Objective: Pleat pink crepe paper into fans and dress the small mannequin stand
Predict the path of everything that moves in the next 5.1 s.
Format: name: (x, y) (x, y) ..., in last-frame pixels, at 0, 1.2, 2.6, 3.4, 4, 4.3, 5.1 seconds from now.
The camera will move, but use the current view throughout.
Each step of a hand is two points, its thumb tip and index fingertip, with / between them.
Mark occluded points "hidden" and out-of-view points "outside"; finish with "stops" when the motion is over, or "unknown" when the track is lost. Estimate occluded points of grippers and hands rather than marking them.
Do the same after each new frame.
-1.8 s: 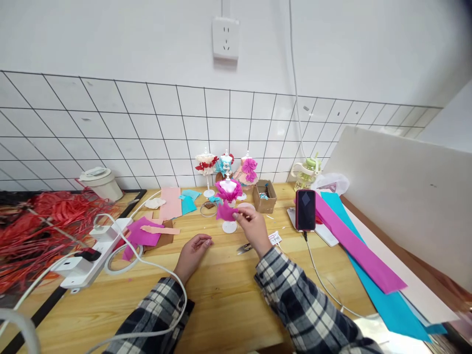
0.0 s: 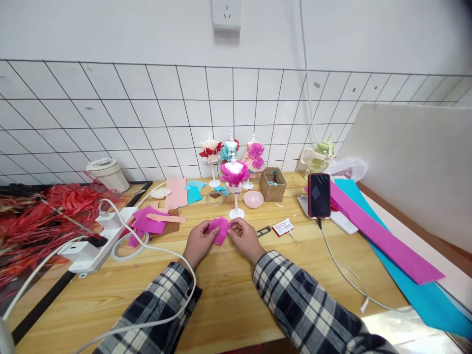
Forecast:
thin white tape strip: (293, 237) hidden hidden (225, 239) (230, 235) stops
left hand: (220, 228)/(219, 226) (282, 237)/(283, 232) (224, 242)/(224, 247) (225, 242)/(226, 244) (225, 240)/(225, 244) (224, 239)/(227, 239) (226, 243)/(229, 245)
right hand: (229, 232)/(229, 225) (291, 233)/(291, 233) (222, 242)/(223, 233) (229, 240)/(228, 235) (237, 229)/(240, 220) (227, 243)/(226, 241) (231, 240)/(230, 242)

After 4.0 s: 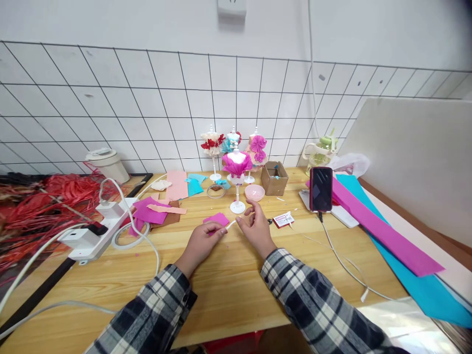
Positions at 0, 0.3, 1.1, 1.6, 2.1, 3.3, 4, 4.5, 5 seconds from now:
right hand: (239, 219)/(241, 210) (228, 231)/(227, 231) stops

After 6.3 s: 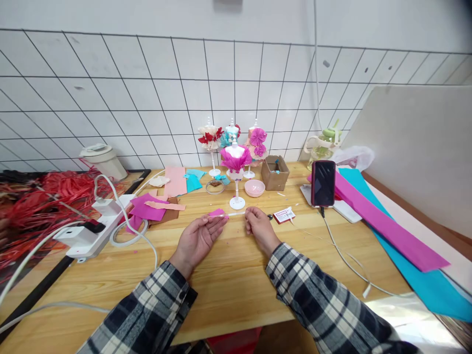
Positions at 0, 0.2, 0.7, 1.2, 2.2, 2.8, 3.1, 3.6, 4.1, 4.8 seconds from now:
thin white tape strip: (236, 214) (245, 210) (289, 160) hidden hidden hidden hidden hidden hidden hidden
left hand: (211, 221)/(211, 220) (210, 220)/(210, 218) (210, 221)/(208, 221) (209, 219)/(207, 220) (219, 227)/(217, 226) (226, 227)/(228, 223) (223, 226)/(225, 235) (225, 226)/(226, 237) (228, 231)/(226, 230) (229, 231)/(230, 235)
right hand: (246, 212)/(248, 214) (249, 209)/(251, 211) (291, 162)/(292, 163) (294, 183)/(289, 177) (231, 222)/(228, 223) (232, 223)/(228, 223) (233, 223)/(227, 215) (230, 228)/(226, 224) (274, 214)/(271, 210) (283, 225)/(280, 217)

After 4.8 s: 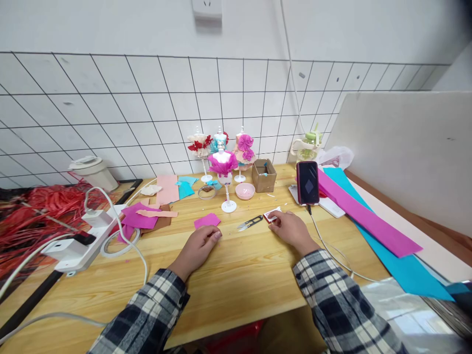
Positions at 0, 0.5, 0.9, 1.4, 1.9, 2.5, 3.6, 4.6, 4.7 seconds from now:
magenta crepe paper piece: (207, 221) (208, 224) (210, 227) (213, 223) (211, 227) (209, 226) (214, 228) (204, 210) (204, 212)
black thread snips: (251, 222) (251, 222) (251, 222) (251, 222) (251, 222) (251, 222) (251, 222) (234, 200) (232, 203)
left hand: (219, 234)/(220, 238) (198, 233)/(206, 227) (201, 225)/(205, 227) (209, 226)/(211, 224) (209, 225)/(209, 225) (205, 223)/(207, 226) (210, 225)/(209, 232) (200, 209)/(200, 214) (201, 210)/(201, 214)
right hand: (272, 226)/(269, 218) (240, 229)/(235, 224) (217, 228)/(211, 223) (215, 230)/(215, 219) (217, 228)/(216, 225) (219, 224)/(216, 222) (230, 223)/(223, 221) (230, 202)/(229, 199) (227, 203)/(229, 199)

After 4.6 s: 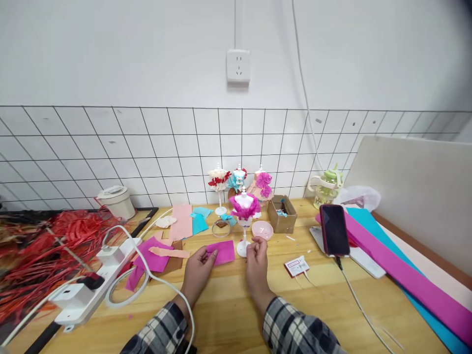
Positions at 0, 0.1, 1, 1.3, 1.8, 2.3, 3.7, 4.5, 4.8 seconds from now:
magenta crepe paper piece: (222, 252) (222, 255) (229, 266) (230, 267) (231, 269) (231, 272) (231, 265) (229, 265) (232, 269)
black thread snips: (254, 243) (253, 247) (262, 251) stops
left hand: (219, 252)/(217, 256) (220, 254)/(219, 257) (228, 267)/(229, 260) (228, 267)/(230, 260) (229, 270)/(231, 264) (221, 271)/(225, 270) (227, 267)/(225, 260) (217, 256)/(224, 253) (231, 266)/(230, 270)
right hand: (251, 246)/(249, 242) (249, 248)/(250, 242) (236, 268)/(237, 258) (238, 267)/(238, 258) (235, 272)/(234, 266) (241, 271)/(237, 268) (238, 269)/(240, 260) (242, 268)/(239, 268) (242, 271)/(238, 272)

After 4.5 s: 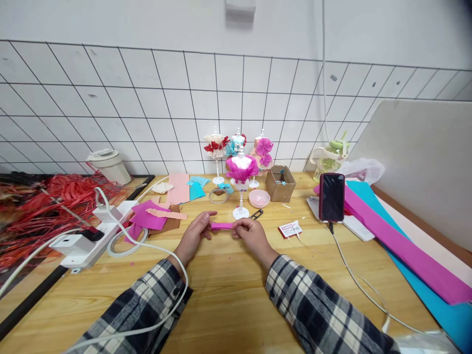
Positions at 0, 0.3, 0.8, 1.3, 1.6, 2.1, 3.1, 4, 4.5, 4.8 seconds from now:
magenta crepe paper piece: (222, 226) (225, 230) (224, 228) (224, 220) (219, 220) (222, 220) (215, 219) (219, 223) (212, 217) (210, 218)
black thread snips: (256, 214) (256, 214) (256, 214) (256, 214) (256, 214) (256, 214) (242, 220) (240, 228) (228, 227) (231, 226)
left hand: (210, 217)/(218, 216) (224, 226)/(223, 231) (224, 228)/(222, 229) (221, 222)/(219, 216) (225, 225)/(225, 225) (226, 226)/(227, 224) (219, 221)/(218, 221) (229, 231)/(225, 224) (220, 222)/(215, 216) (219, 222)/(215, 218)
right hand: (235, 229)/(232, 229) (235, 232)/(230, 232) (231, 229)/(228, 230) (230, 224)/(231, 228) (228, 225)/(227, 227) (229, 228)/(230, 231) (244, 226)/(241, 226) (230, 232)/(233, 234) (231, 229)/(228, 239) (233, 227)/(232, 241)

